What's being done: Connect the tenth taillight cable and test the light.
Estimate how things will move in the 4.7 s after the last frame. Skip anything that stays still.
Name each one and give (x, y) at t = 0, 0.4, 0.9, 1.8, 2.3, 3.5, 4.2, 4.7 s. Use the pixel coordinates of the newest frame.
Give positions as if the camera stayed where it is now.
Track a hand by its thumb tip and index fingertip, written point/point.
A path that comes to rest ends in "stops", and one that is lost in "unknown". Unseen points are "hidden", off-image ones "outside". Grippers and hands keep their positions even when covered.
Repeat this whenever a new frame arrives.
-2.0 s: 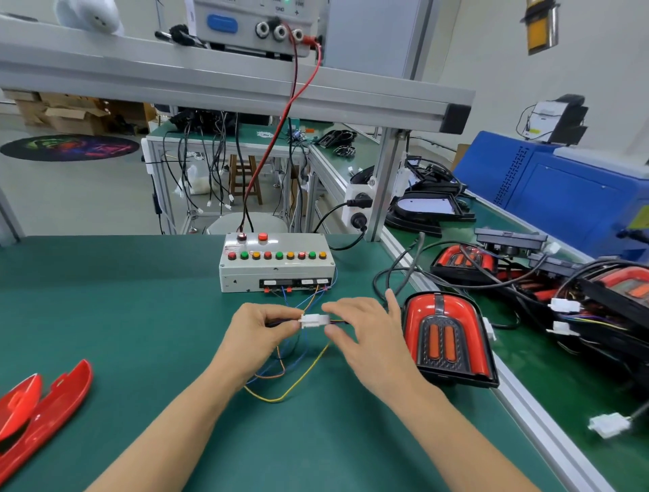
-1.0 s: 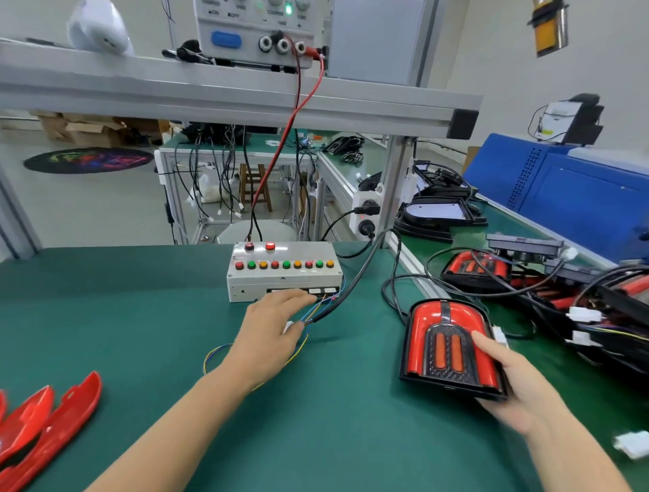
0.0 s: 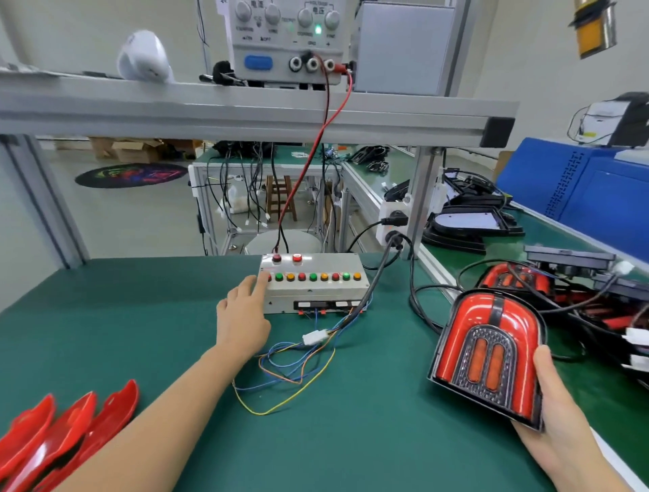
left hand: (253, 316)/(262, 266) (252, 297)/(266, 267) (253, 298)/(267, 270) (348, 301)/(349, 257) (359, 300)/(339, 264) (364, 306)/(342, 270) (357, 307)/(347, 272) (336, 310)/(345, 271)
right hand: (536, 344)/(497, 341) (537, 344)/(500, 340) (542, 346)/(506, 342) (540, 346)/(503, 341) (540, 345)/(497, 338) (537, 344)/(493, 337) (552, 347)/(500, 336) (553, 346)/(499, 337)

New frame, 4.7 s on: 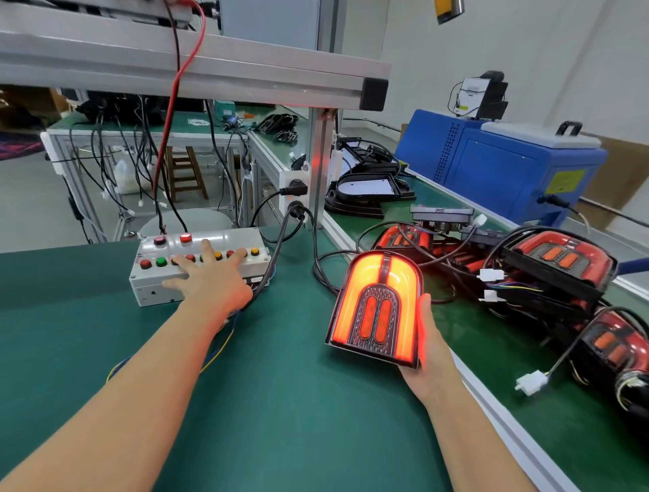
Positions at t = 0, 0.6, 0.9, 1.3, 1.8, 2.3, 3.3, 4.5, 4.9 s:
red and black taillight: (378, 308) (378, 309) (377, 309) (377, 308) (377, 309) (377, 309) (376, 309) (371, 313) (363, 316)
left hand: (232, 289)/(241, 247) (233, 286)/(241, 246) (235, 284)/(241, 246) (237, 271)/(242, 243) (238, 277)/(242, 242) (241, 277)/(243, 242) (234, 269)/(245, 244) (217, 268)/(236, 228) (177, 318)/(182, 288)
right hand: (424, 293)/(386, 292) (423, 294)/(386, 293) (422, 293)/(385, 294) (421, 294)/(383, 293) (421, 294)/(383, 295) (420, 293)/(383, 293) (422, 294)/(384, 293) (412, 294)/(377, 296) (401, 294)/(368, 301)

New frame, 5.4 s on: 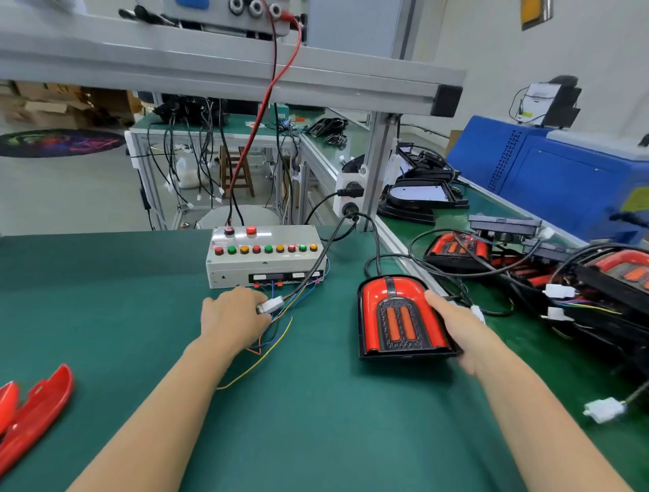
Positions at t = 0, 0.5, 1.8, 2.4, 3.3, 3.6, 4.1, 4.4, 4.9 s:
red and black taillight: (403, 318) (420, 315) (420, 315) (420, 315) (410, 317) (442, 293) (551, 229) (601, 215) (642, 209)
white test connector with coloured wires: (266, 306) (289, 295) (266, 311) (259, 305) (259, 305) (259, 305) (259, 305) (259, 305) hidden
black taillight cable with white plug: (276, 302) (300, 290) (308, 309) (317, 353) hidden hidden hidden hidden (539, 249)
left hand: (263, 307)/(265, 306) (289, 296)/(293, 285) (263, 306)/(287, 292) (333, 293)/(342, 304) (387, 320)/(372, 312) (406, 310)/(412, 290) (489, 244)/(507, 225) (538, 223)/(554, 215) (594, 208)/(584, 208)
right hand: (421, 291)/(424, 312) (344, 289)/(343, 261) (314, 303)/(312, 298) (331, 329)/(321, 311) (416, 327)/(405, 323) (443, 311)/(429, 298) (537, 252)/(524, 239) (597, 227)/(631, 213) outside

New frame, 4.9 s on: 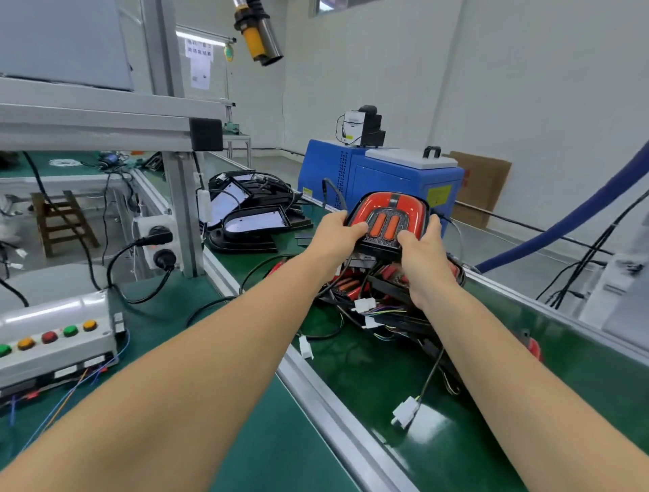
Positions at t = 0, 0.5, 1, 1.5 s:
red and black taillight: (386, 223) (383, 241) (364, 249) (361, 250)
black taillight cable with white plug: (339, 268) (343, 281) (343, 305) (348, 329)
left hand: (365, 225)/(363, 224) (360, 231)/(358, 229) (336, 246)/(329, 243) (320, 266)/(331, 230)
right hand: (405, 229)/(436, 209) (411, 222)/(427, 211) (375, 230)/(398, 227) (376, 238)/(383, 224)

